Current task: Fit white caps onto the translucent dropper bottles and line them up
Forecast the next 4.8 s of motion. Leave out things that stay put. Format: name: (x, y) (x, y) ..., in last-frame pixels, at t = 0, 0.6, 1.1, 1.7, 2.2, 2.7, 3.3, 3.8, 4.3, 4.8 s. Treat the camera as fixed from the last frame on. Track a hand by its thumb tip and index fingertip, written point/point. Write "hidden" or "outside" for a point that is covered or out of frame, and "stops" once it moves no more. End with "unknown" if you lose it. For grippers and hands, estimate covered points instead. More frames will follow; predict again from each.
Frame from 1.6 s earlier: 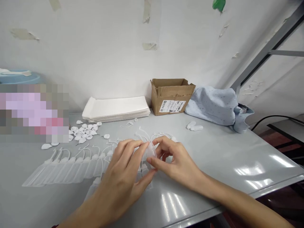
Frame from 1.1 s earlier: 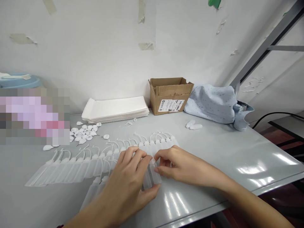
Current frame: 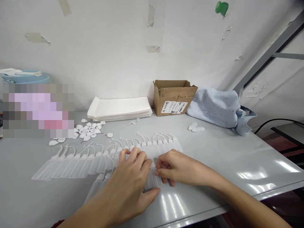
translucent dropper bottle: (193, 126) (193, 126) (193, 126) (193, 126) (199, 126) (178, 132) (157, 152) (159, 149) (156, 149) (158, 150)
thin white tether ring: (138, 120) (138, 120) (138, 120) (138, 120) (129, 120) (139, 138) (146, 145) (149, 148) (145, 146) (155, 131)
left hand: (157, 186)/(152, 172) (158, 187)/(151, 174) (116, 135)/(120, 135) (130, 123)/(135, 121) (129, 119)/(130, 120) (143, 133)/(142, 134) (153, 142)/(153, 142) (157, 147)/(158, 147) (154, 143)/(152, 145) (152, 147)/(155, 140)
right hand: (158, 173)/(162, 180) (157, 174)/(161, 179) (170, 143)/(181, 152) (196, 130)/(190, 125) (200, 131)/(194, 125) (173, 131)/(169, 123) (157, 150)/(153, 142) (155, 151)/(152, 145) (155, 152)/(154, 141) (160, 147)/(153, 140)

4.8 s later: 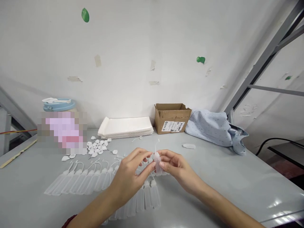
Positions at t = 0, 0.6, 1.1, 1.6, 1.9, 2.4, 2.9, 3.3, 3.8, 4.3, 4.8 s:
translucent dropper bottle: (158, 163) (159, 165) (160, 168) (166, 182) (166, 189) (163, 193) stops
translucent dropper bottle: (189, 146) (189, 146) (189, 146) (189, 146) (189, 146) (189, 146) (189, 146) (189, 146) (190, 146) (190, 144) (166, 157)
thin white tether ring: (156, 148) (161, 146) (162, 148) (163, 163) hidden hidden hidden hidden hidden hidden hidden
thin white tether ring: (139, 137) (139, 137) (139, 137) (139, 137) (139, 137) (139, 137) (139, 137) (139, 137) (140, 137) (144, 135) (157, 155)
left hand: (153, 162)/(156, 157) (154, 170)/(163, 160) (157, 175)/(162, 157) (163, 189)/(166, 173) (166, 199)/(165, 182) (166, 203)/(160, 188) (166, 203)/(161, 189) (160, 180)/(156, 176) (140, 136)/(138, 139) (147, 135)/(146, 135) (155, 156)/(158, 158)
right hand: (160, 162)/(154, 156) (161, 161)/(154, 157) (159, 165)/(152, 162) (168, 188)/(168, 190) (171, 189)/(172, 195) (172, 189)/(171, 194) (171, 189)/(170, 194) (177, 174)/(176, 177) (193, 149)/(188, 145) (188, 147)/(183, 143) (164, 163)/(162, 157)

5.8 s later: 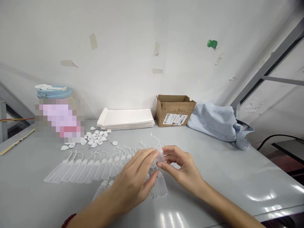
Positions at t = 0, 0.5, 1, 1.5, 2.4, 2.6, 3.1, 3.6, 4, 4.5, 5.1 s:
translucent dropper bottle: (162, 185) (162, 185) (162, 185) (162, 185) (162, 185) (162, 185) (162, 185) (169, 181) (171, 176) (153, 167) (144, 159)
translucent dropper bottle: (161, 158) (163, 158) (170, 165) (176, 180) (172, 182) (172, 183) hidden hidden hidden hidden hidden
thin white tether ring: (157, 140) (157, 142) (161, 146) hidden hidden hidden hidden hidden hidden hidden hidden
white needle cap: (114, 143) (114, 143) (114, 143) (114, 143) (114, 143) (114, 143) (114, 143) (115, 144) (115, 136) (147, 164) (139, 159)
left hand: (153, 169)/(160, 153) (155, 171)/(163, 158) (164, 170)/(168, 155) (169, 187)/(172, 174) (168, 189)/(166, 177) (167, 190)/(165, 177) (148, 161)/(148, 156) (114, 143)/(116, 147) (117, 138)/(116, 139) (148, 165)/(153, 162) (140, 161)/(144, 165)
right hand: (158, 164)/(161, 153) (160, 165)/(162, 153) (164, 166)/(168, 158) (174, 170)/(174, 178) (173, 176)/(174, 183) (172, 177)/(174, 184) (169, 176)/(172, 184) (172, 176)/(172, 181) (171, 173)/(173, 175) (157, 177)/(155, 171) (147, 165)/(138, 156)

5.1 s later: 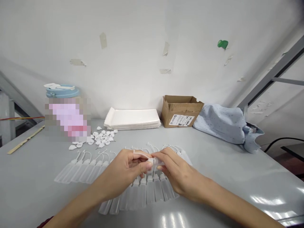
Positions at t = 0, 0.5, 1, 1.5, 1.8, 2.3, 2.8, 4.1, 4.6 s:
translucent dropper bottle: (160, 162) (157, 164) (161, 166) (161, 165) (161, 166) (160, 171) (165, 172) (164, 166) (164, 166)
white needle cap: (151, 161) (149, 163) (151, 163) (152, 164) (152, 165) (153, 172) (154, 169) (151, 165) (152, 167)
left hand: (153, 163)/(156, 167) (152, 164)/(153, 173) (153, 162)/(155, 169) (154, 165)/(159, 164) (155, 166)/(157, 166) (154, 163)/(156, 174) (155, 169)/(157, 176) (154, 164)/(157, 164) (153, 167)/(157, 168)
right hand: (160, 167)/(150, 158) (156, 170)/(149, 161) (157, 170)/(153, 162) (157, 163)/(156, 165) (157, 164)/(157, 165) (157, 170)/(156, 172) (157, 172)/(157, 168) (161, 169)/(155, 162) (161, 167)/(154, 165)

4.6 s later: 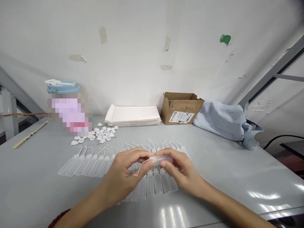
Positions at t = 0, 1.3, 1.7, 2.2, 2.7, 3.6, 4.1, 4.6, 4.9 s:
translucent dropper bottle: (163, 160) (166, 159) (166, 163) (183, 128) (181, 130) (175, 136) stops
translucent dropper bottle: (186, 153) (186, 153) (186, 153) (186, 153) (186, 153) (186, 153) (186, 154) (178, 141) (163, 152)
white needle cap: (152, 160) (156, 160) (155, 163) (177, 125) (175, 127) (171, 131) stops
white needle cap: hidden hidden hidden (112, 135) (112, 134) (119, 134) (119, 134) (145, 147) (152, 151)
left hand: (153, 160)/(157, 162) (157, 162)/(159, 170) (156, 165)/(156, 164) (109, 135)/(112, 133) (111, 135)/(112, 136) (120, 135)/(119, 134) (121, 135)/(120, 134) (146, 148)/(146, 145) (153, 153)/(154, 149)
right hand: (160, 161)/(154, 159) (161, 158)/(158, 163) (162, 158)/(159, 160) (180, 126)/(183, 127) (180, 129)/(178, 127) (191, 166)/(180, 147) (189, 162)/(181, 150) (180, 151)/(172, 135) (163, 158)/(157, 147)

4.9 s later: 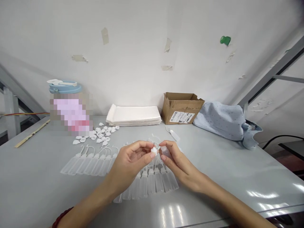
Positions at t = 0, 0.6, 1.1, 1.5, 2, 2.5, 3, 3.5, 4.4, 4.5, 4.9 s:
translucent dropper bottle: (165, 151) (163, 160) (165, 162) (164, 163) (163, 163) (164, 161) (164, 163) (167, 158) stops
white needle cap: (154, 151) (156, 154) (156, 158) (156, 160) (155, 161) (155, 159) (155, 161) (155, 158) (155, 157) (155, 158) (156, 161)
left hand: (154, 152)/(155, 149) (157, 156)/(154, 154) (157, 161)/(161, 158) (156, 161)/(156, 168) (156, 161)/(155, 167) (156, 158)/(154, 164) (155, 161)/(156, 165) (154, 161)/(158, 160) (155, 159)/(157, 159) (155, 161)/(157, 160) (154, 163)/(160, 166)
right hand: (164, 157)/(158, 147) (160, 165)/(157, 151) (160, 166)/(159, 155) (160, 168)/(159, 158) (160, 168)/(157, 159) (162, 164)/(157, 155) (162, 166)/(157, 155) (166, 161)/(161, 155) (165, 160)/(161, 155) (166, 161)/(162, 155) (163, 160)/(160, 162)

